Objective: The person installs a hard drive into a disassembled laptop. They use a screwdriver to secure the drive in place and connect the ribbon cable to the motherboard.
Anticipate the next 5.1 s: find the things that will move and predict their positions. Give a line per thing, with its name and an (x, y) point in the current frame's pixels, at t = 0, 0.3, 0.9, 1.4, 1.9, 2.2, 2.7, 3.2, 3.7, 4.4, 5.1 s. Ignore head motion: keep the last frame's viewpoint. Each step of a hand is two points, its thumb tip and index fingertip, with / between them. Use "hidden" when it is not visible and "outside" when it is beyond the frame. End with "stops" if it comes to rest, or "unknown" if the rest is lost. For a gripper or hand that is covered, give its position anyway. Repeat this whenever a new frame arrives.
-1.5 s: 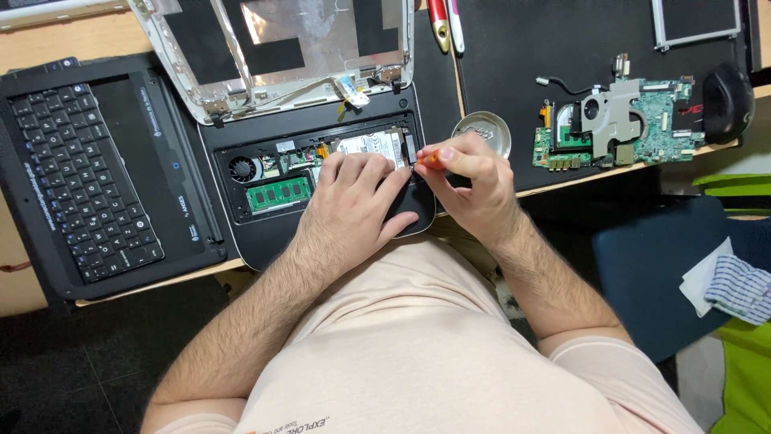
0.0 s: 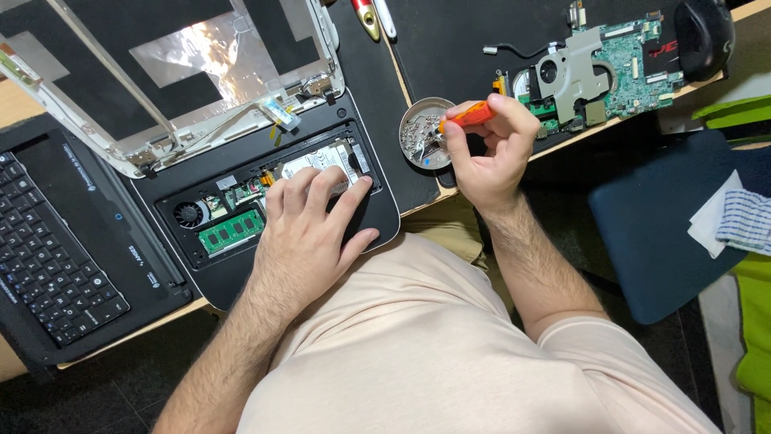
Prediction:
orange screwdriver: (465, 118) (471, 118) (475, 109) (418, 150) (417, 158) (417, 160) (419, 162) (417, 165) (418, 164) (374, 133) (367, 135)
left hand: (376, 236)/(364, 183) (375, 236)/(362, 185) (373, 207)/(363, 180) (367, 185)/(371, 176) (367, 185)/(364, 182) (366, 185)/(363, 181) (363, 184)/(361, 179) (363, 184)/(362, 178) (366, 186)/(359, 168) (369, 190)/(344, 156) (370, 190)/(346, 153)
right hand: (452, 122)/(489, 102) (459, 122)/(502, 101) (459, 113)/(516, 82) (398, 161)/(454, 115) (395, 171)/(452, 130) (395, 174)/(454, 137) (393, 178)/(463, 139) (391, 178)/(461, 142) (393, 176)/(461, 144) (359, 138)/(388, 115) (353, 138)/(376, 118)

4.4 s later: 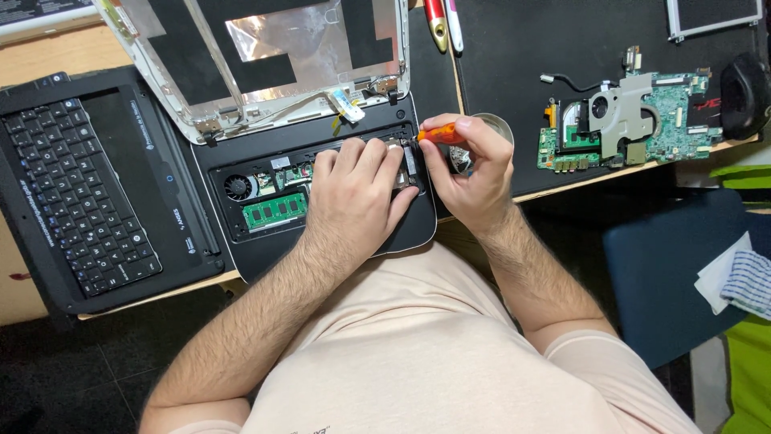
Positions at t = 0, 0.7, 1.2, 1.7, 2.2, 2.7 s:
orange screwdriver: (438, 134) (433, 135) (418, 128) (420, 125) (421, 131) (421, 125)
right hand: (420, 137)/(459, 119) (416, 136)/(448, 119) (411, 133)/(416, 117) (413, 128)/(422, 104) (410, 132)/(420, 115) (414, 131)/(423, 104)

